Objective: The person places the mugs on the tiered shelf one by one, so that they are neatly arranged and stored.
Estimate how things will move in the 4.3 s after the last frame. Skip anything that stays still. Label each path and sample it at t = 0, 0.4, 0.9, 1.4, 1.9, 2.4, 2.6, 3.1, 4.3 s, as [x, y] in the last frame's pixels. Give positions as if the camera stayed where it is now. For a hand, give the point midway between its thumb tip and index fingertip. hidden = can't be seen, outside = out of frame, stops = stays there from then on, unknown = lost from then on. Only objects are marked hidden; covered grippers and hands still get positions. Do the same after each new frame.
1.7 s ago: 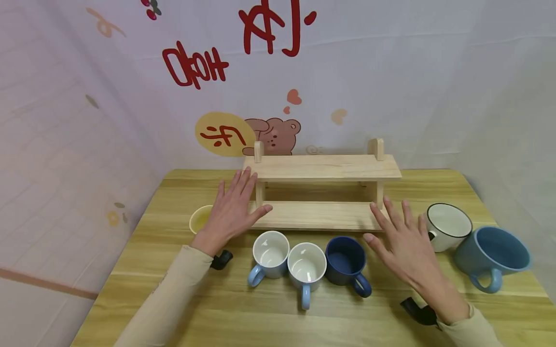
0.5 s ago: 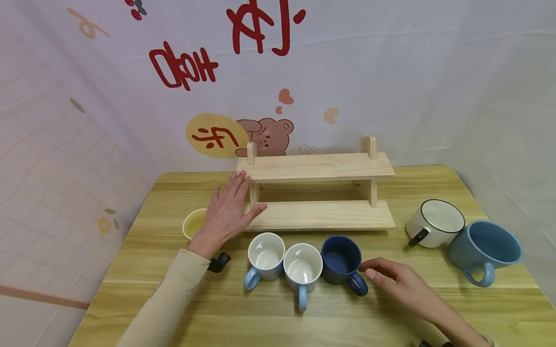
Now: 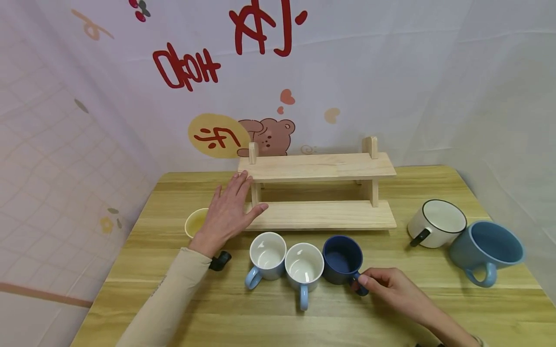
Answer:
navy blue mug: [342, 260] [342, 261] [346, 258] [356, 235] [365, 213] [369, 186] [369, 177] [366, 159] [359, 148]
right hand: [359, 286] [358, 288] [364, 280] [374, 263] [383, 243] [382, 213] [381, 202] [375, 180] [361, 160]

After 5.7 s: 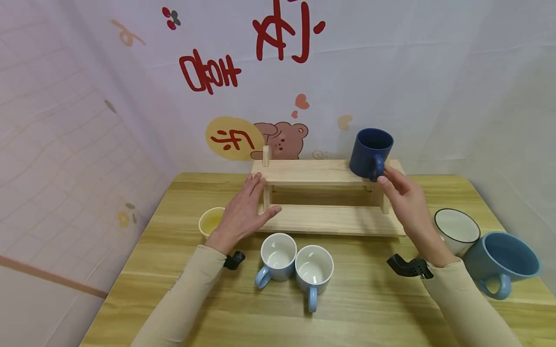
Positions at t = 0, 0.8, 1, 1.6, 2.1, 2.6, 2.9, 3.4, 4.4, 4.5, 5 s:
light blue mug with white inside: [314, 269] [314, 269] [314, 269] [314, 269] [314, 269] [317, 265] [318, 269] [323, 267] [342, 226] [344, 221] [347, 202]
right hand: [382, 171] [377, 220] [367, 238] [339, 285] [326, 302] [315, 304] [323, 308] [338, 296] [358, 257] [359, 253] [360, 233]

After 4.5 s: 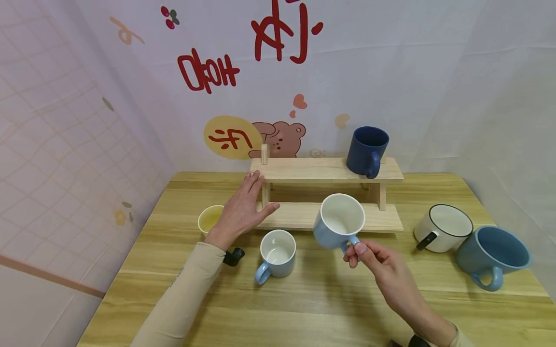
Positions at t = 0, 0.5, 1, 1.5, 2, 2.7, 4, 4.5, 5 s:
light blue mug with white inside: [340, 222] [342, 203] [344, 181] [339, 165] [336, 154] [333, 151] stops
right hand: [354, 253] [355, 233] [352, 208] [344, 188] [340, 171] [334, 162] [329, 160] [339, 171] [348, 209]

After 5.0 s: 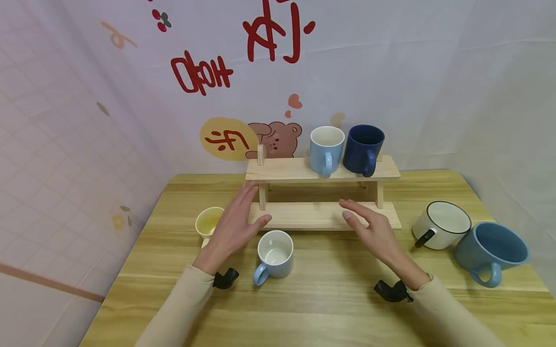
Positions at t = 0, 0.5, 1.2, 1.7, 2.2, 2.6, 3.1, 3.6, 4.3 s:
light blue mug with white inside: [275, 254] [275, 254] [275, 254] [275, 255] [275, 255] [276, 254] [276, 251] [276, 239] [275, 211]
left hand: [262, 201] [255, 226] [251, 260] [259, 278] [262, 278] [261, 277] [260, 273] [258, 263] [259, 237]
right hand: [344, 209] [345, 229] [346, 233] stops

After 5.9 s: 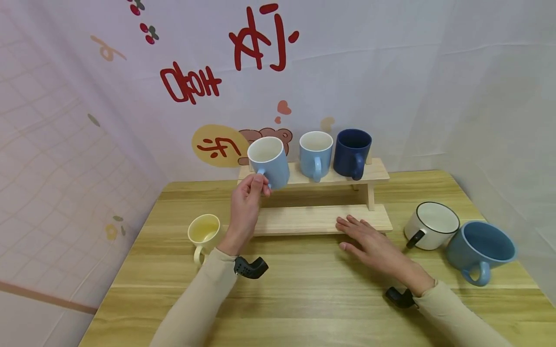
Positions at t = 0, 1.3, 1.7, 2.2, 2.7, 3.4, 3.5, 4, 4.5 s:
light blue mug with white inside: [268, 162] [279, 156] stops
left hand: [265, 180] [279, 169] [279, 167] [269, 179] [253, 200] [210, 221] [203, 223] [178, 236] [178, 247]

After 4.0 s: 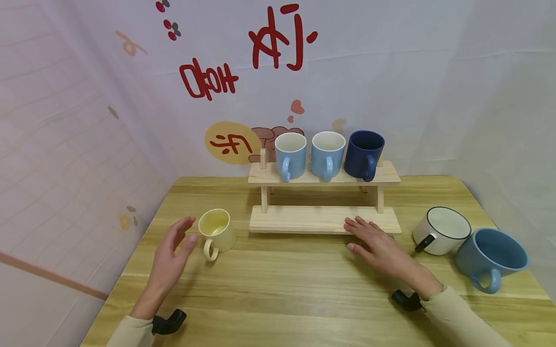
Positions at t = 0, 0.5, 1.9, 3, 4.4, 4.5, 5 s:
pale yellow mug: [217, 230] [217, 230] [216, 230] [226, 217] [264, 208] [266, 207] [277, 206]
left hand: [191, 228] [189, 240] [208, 249] [213, 237] [256, 229] [259, 229] [273, 226]

